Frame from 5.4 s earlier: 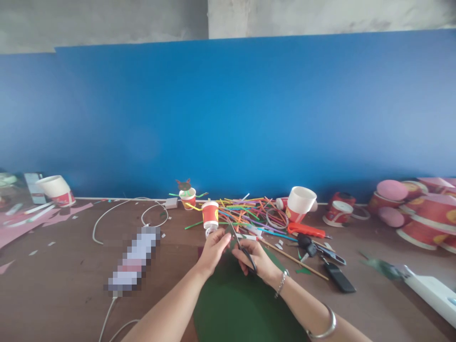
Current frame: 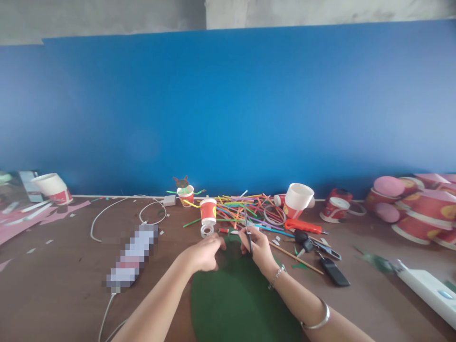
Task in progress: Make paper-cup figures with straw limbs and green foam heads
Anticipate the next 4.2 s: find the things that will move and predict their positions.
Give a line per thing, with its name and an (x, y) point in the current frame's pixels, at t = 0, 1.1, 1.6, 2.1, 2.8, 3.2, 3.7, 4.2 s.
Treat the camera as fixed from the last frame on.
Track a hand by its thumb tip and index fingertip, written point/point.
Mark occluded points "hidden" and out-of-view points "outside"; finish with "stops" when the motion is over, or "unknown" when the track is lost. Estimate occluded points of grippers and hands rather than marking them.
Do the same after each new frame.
black-handled scissors: (248, 235) (248, 235) (247, 235) (247, 236) (241, 242) stops
left hand: (215, 270)/(226, 251) (215, 271)/(219, 252) (209, 275)/(214, 262) (234, 233)/(227, 232) (225, 226)/(221, 234) stops
right hand: (238, 234)/(241, 238) (237, 234)/(240, 238) (237, 233)/(240, 239) (236, 238)/(239, 234) (231, 244)/(233, 246) (229, 247)/(232, 250) (229, 246)/(236, 252) (230, 244)/(235, 249)

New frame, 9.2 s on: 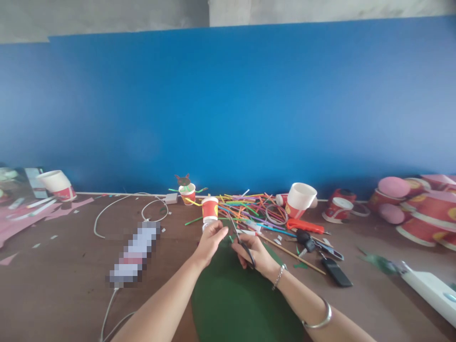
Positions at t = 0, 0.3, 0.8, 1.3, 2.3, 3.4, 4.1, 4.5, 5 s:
black-handled scissors: (241, 243) (241, 243) (249, 234) (249, 233) (238, 245) stops
small green foam piece: (229, 227) (229, 227) (235, 234) (236, 231) (228, 228) stops
left hand: (229, 227)/(222, 237) (228, 227)/(222, 237) (236, 237)/(228, 242) (237, 236)/(233, 238) (228, 228)/(222, 235) (227, 228)/(221, 235) (229, 229)/(222, 236) stops
right hand: (230, 245)/(237, 250) (230, 244)/(237, 251) (239, 234)/(239, 235) (239, 234)/(244, 240) (229, 248)/(233, 253) stops

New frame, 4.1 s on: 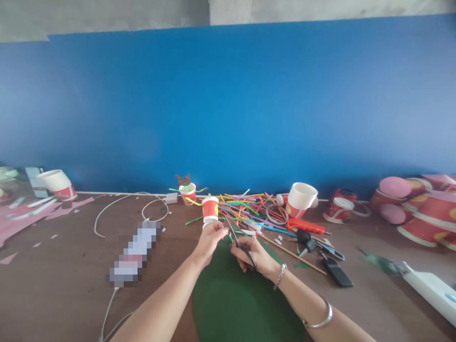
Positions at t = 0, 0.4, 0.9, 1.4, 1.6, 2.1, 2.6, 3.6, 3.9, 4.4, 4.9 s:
black-handled scissors: (239, 245) (238, 245) (239, 245) (239, 245) (239, 245) (239, 245) (238, 246) (238, 247) (238, 246) (246, 237) (245, 238)
left hand: (229, 229)/(223, 236) (230, 230)/(223, 237) (231, 232)/(224, 238) (231, 233)/(224, 238) (229, 231)/(224, 238) (228, 230)/(224, 238) (229, 231)/(223, 236) (226, 233)/(222, 237) (225, 233)/(223, 236) (230, 238)/(226, 243) (233, 232)/(230, 233)
right hand: (230, 251)/(235, 254) (229, 250)/(236, 254) (230, 251)/(235, 254) (230, 250)/(235, 254) (230, 249)/(236, 253) (230, 251)/(235, 255) (230, 249)/(236, 256) (230, 254)/(235, 257) (229, 252)/(235, 256) (236, 239)/(241, 241) (236, 244)/(241, 246)

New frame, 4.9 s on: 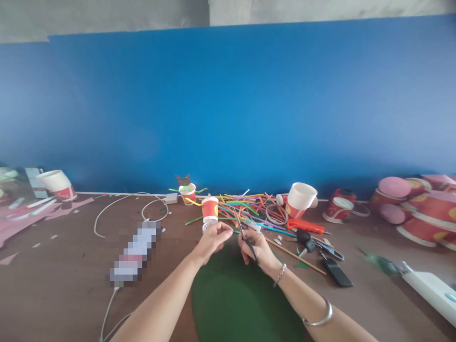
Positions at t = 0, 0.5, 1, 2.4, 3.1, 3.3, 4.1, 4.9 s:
black-handled scissors: (245, 238) (251, 233) (249, 234) (240, 242) stops
small green foam piece: (233, 234) (237, 236) (236, 235) (230, 225) stops
left hand: (233, 232)/(230, 233) (238, 240)/(232, 241) (239, 241)/(233, 243) (230, 226)/(227, 233) (230, 225)/(227, 232) (231, 226)/(227, 234) (232, 228)/(225, 236) (231, 233)/(224, 236)
right hand: (236, 244)/(241, 246) (240, 234)/(244, 236) (238, 236)/(243, 238) (230, 245)/(234, 249) (230, 246)/(235, 250) stops

